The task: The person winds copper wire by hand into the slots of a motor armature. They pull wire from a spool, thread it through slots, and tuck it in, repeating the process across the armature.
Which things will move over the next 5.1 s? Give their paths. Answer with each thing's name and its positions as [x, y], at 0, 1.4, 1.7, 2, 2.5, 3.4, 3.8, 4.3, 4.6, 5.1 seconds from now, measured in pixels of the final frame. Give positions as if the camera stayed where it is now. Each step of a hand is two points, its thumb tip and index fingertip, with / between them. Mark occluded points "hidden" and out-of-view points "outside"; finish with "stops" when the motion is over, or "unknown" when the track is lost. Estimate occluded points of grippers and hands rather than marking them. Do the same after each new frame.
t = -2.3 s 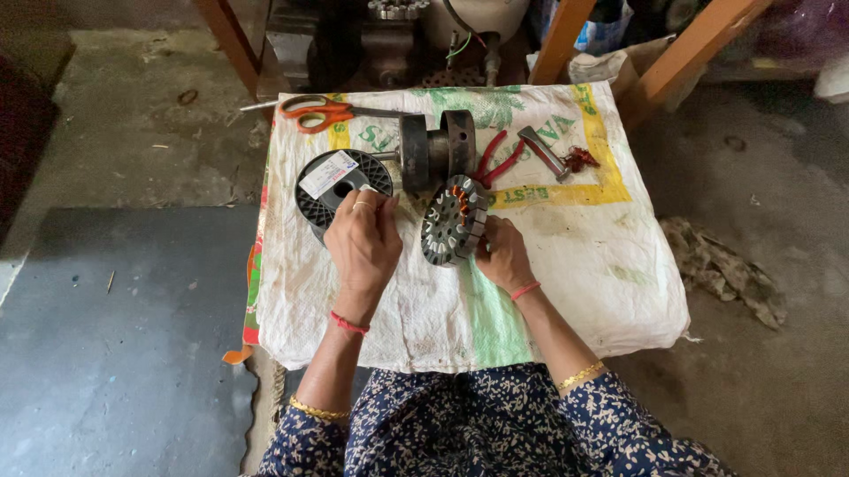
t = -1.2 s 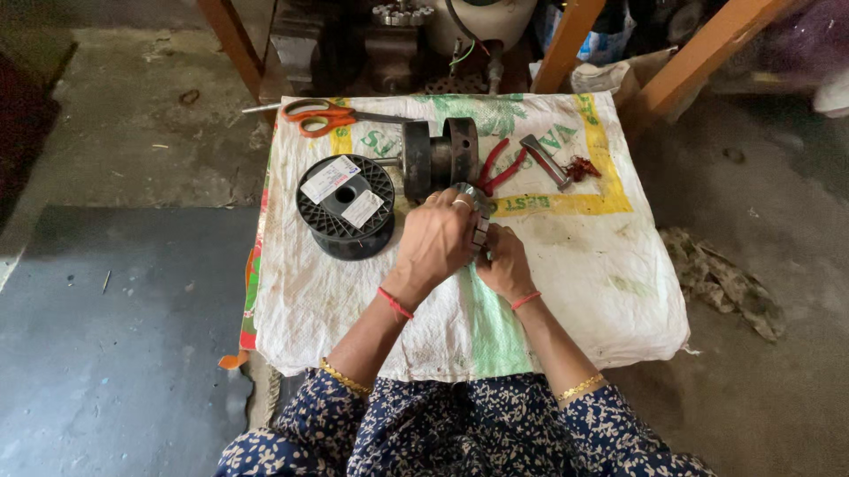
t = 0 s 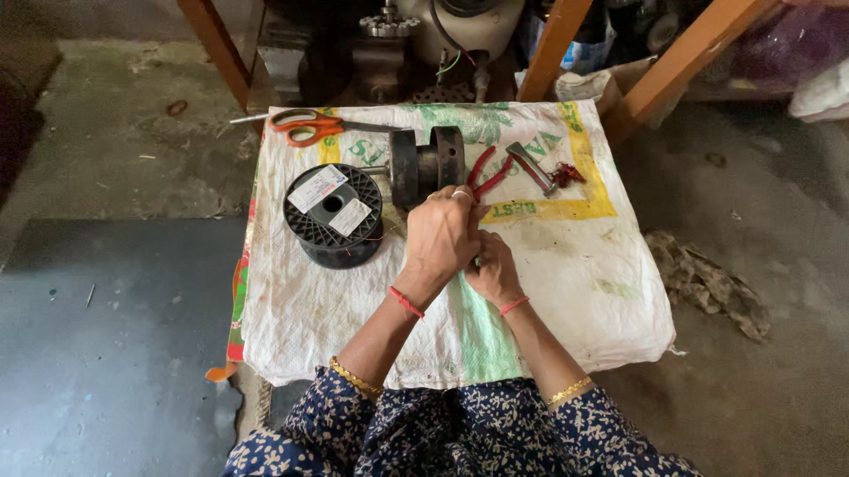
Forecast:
slotted metal motor armature: [474, 223] [441, 233] [440, 236] [452, 231] [459, 228] [447, 233] [441, 236] [455, 232] [460, 230] [433, 228]
thin copper wire: [387, 219] [412, 219] [334, 237] hidden hidden [428, 225] [347, 213] hidden hidden hidden
left hand: [484, 208]/[471, 209] [401, 223]/[391, 237] [314, 206]/[301, 214] [430, 232]/[429, 198] [454, 228]/[449, 218] [418, 231]/[410, 237] [338, 206]/[321, 207] [435, 236]/[439, 221] [453, 219]/[444, 216] [488, 243]/[483, 228]
right hand: [470, 258]/[466, 247] [468, 255]/[464, 245] [465, 254]/[458, 242] [467, 254]/[462, 243] [466, 256]/[460, 246] [470, 254]/[464, 241] [468, 255]/[461, 243] [471, 255]/[461, 243] [471, 255]/[466, 246] [457, 252]/[469, 228]

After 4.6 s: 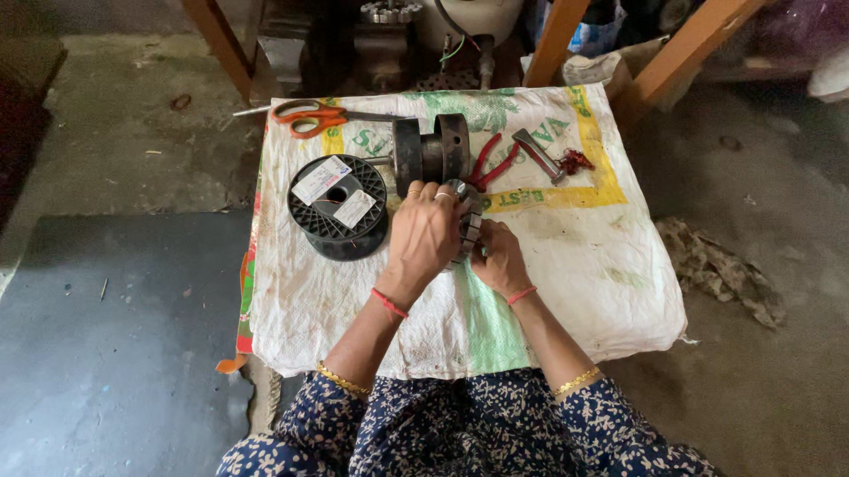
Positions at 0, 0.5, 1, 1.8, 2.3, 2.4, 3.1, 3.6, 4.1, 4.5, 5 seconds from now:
slotted metal motor armature: [467, 219] [440, 218] [453, 207] [457, 222] [466, 219] [474, 220] [449, 212] [451, 224] [460, 223] [460, 224] [442, 216]
thin copper wire: hidden hidden [360, 237] [386, 214] [401, 201] [404, 198] [376, 198] [355, 198] [408, 199] [449, 200] [446, 203]
left hand: [460, 207]/[450, 204] [496, 232]/[490, 216] [474, 245]/[470, 243] [439, 220]/[433, 190] [461, 206]/[453, 203] [469, 213]/[464, 202] [482, 254]/[483, 246] [343, 192]/[330, 201] [444, 222]/[445, 210] [460, 221]/[450, 220] [498, 236]/[495, 230]
right hand: [479, 244]/[474, 235] [464, 241]/[476, 217] [479, 236]/[479, 235] [478, 246]/[468, 233] [477, 246]/[470, 234] [475, 245]/[473, 236] [466, 240]/[474, 240] [476, 244]/[471, 232] [478, 247]/[468, 234] [474, 246]/[470, 236] [469, 246]/[474, 225]

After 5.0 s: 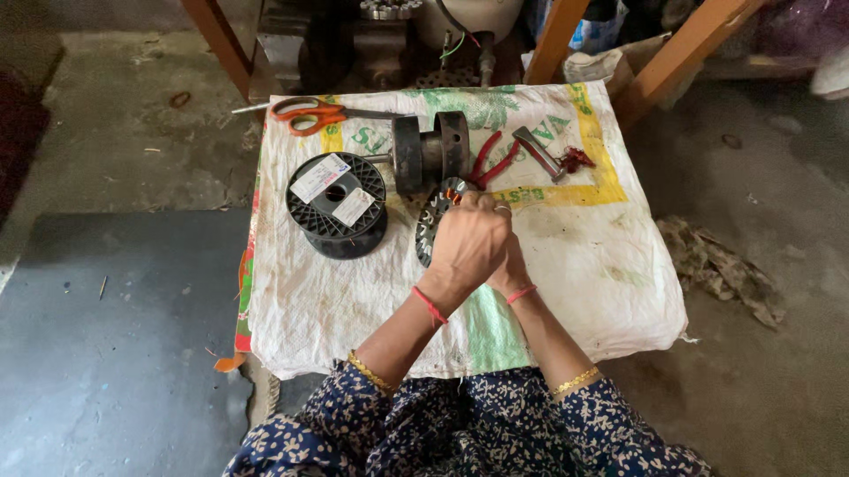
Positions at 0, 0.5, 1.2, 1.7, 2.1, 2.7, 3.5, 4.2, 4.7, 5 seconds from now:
slotted metal motor armature: [439, 216] [453, 221] [462, 219] [475, 220] [469, 221] [460, 222] [444, 222] [445, 225] [461, 219] [461, 221]
thin copper wire: [443, 203] [438, 211] [413, 207] [398, 203] [421, 200] [451, 196] [394, 200] [344, 204] [366, 198] [380, 195]
left hand: [495, 236]/[492, 229] [429, 213]/[416, 224] [452, 224]/[451, 206] [472, 216]/[465, 204] [477, 211]/[469, 200] [451, 190]/[440, 202] [507, 245]/[503, 230] [325, 201]/[319, 216] [452, 223]/[451, 202] [452, 214]/[444, 211]

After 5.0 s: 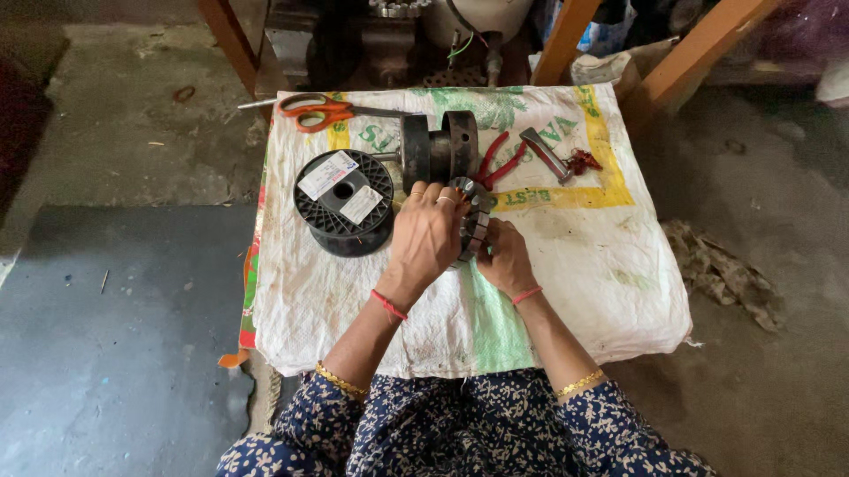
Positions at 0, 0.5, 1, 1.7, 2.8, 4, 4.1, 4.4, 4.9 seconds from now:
slotted metal motor armature: [470, 219] [482, 224] [453, 216] [457, 222] [484, 228] [455, 224] [456, 224] [470, 217] [480, 224]
thin copper wire: [391, 190] [415, 185] hidden hidden [417, 191] [320, 198] [309, 196] [347, 198] [409, 202]
left hand: [462, 212]/[454, 209] [480, 213]/[477, 199] [505, 263]/[505, 250] [335, 189]/[318, 173] [492, 209]/[484, 204] [311, 198]/[299, 203] [304, 193]/[286, 190] [463, 227]/[460, 203] [479, 212]/[473, 205]

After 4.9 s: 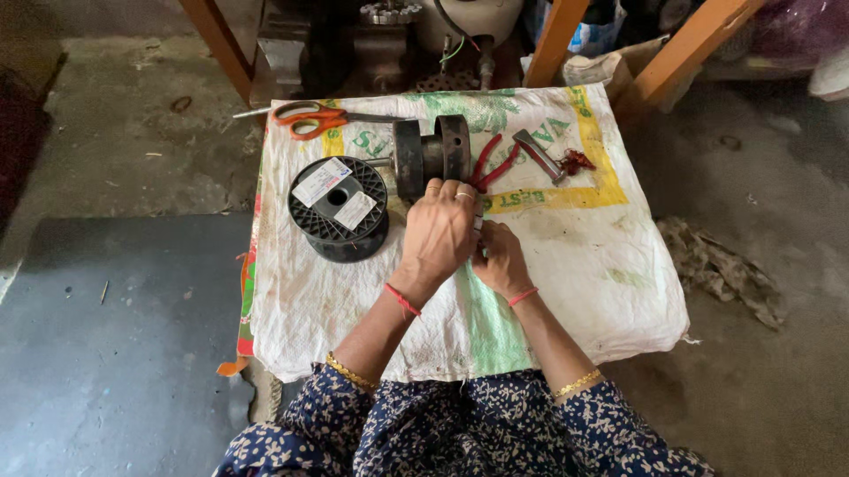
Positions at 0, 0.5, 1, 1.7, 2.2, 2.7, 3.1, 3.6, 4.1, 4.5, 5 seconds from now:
slotted metal motor armature: [475, 223] [451, 219] [450, 222] [462, 219] [459, 185] [442, 217] [444, 218] [449, 223] [464, 219] [470, 208] [470, 212]
thin copper wire: [402, 203] [388, 205] [373, 208] [396, 207] [411, 205] [429, 214] [396, 211] [349, 206] hidden hidden hidden
left hand: [472, 210]/[466, 204] [517, 252]/[513, 240] [359, 206]/[352, 215] [448, 218]/[444, 211] [482, 224]/[476, 209] [505, 236]/[501, 221] [515, 267]/[502, 247] [336, 205]/[326, 208] [451, 221]/[452, 205] [471, 213]/[466, 204] [468, 202]/[461, 202]
right hand: [475, 243]/[472, 235] [480, 242]/[490, 240] [479, 242]/[474, 230] [479, 244]/[470, 232] [468, 247]/[475, 236] [467, 242]/[473, 223] [479, 239]/[475, 237] [475, 244]/[469, 230] [480, 244]/[470, 229] [473, 243]/[477, 240] [479, 243]/[472, 233]

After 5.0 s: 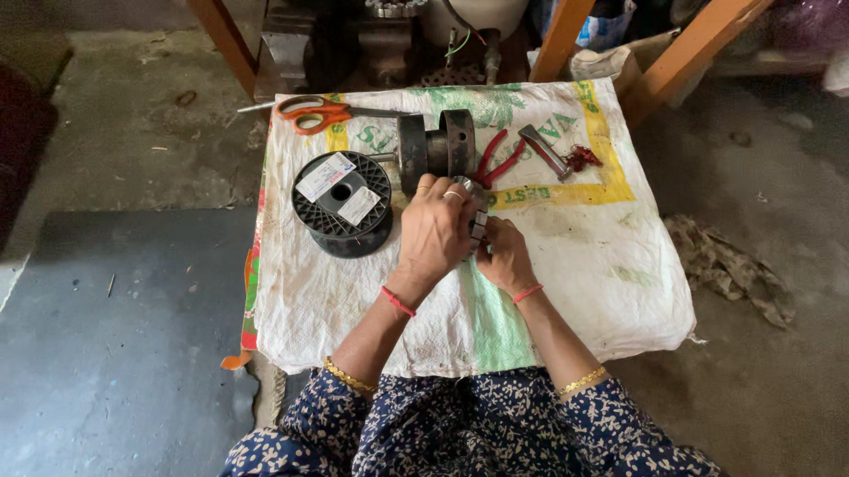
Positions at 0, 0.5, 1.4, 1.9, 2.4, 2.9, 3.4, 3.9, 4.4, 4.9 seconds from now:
slotted metal motor armature: [472, 213] [443, 212] [458, 217] [456, 219] [455, 223] [468, 217] [450, 214] [455, 225] [465, 220] [472, 215]
thin copper wire: hidden [369, 232] [464, 270] [438, 260] [333, 216] [366, 234] [448, 226] [407, 219] [346, 240] [362, 235]
left hand: [470, 204]/[463, 203] [507, 241]/[499, 233] [463, 272]/[454, 275] [427, 264]/[430, 267] [331, 223]/[320, 190] [460, 214]/[451, 214] [509, 254]/[508, 238] [394, 223]/[391, 233] [442, 211]/[435, 174] [468, 212]/[460, 210]
right hand: [481, 244]/[475, 234] [473, 242]/[478, 230] [483, 241]/[477, 226] [482, 241]/[477, 229] [483, 243]/[482, 232] [481, 245]/[478, 235] [488, 234]/[494, 233] [483, 244]/[475, 230] stops

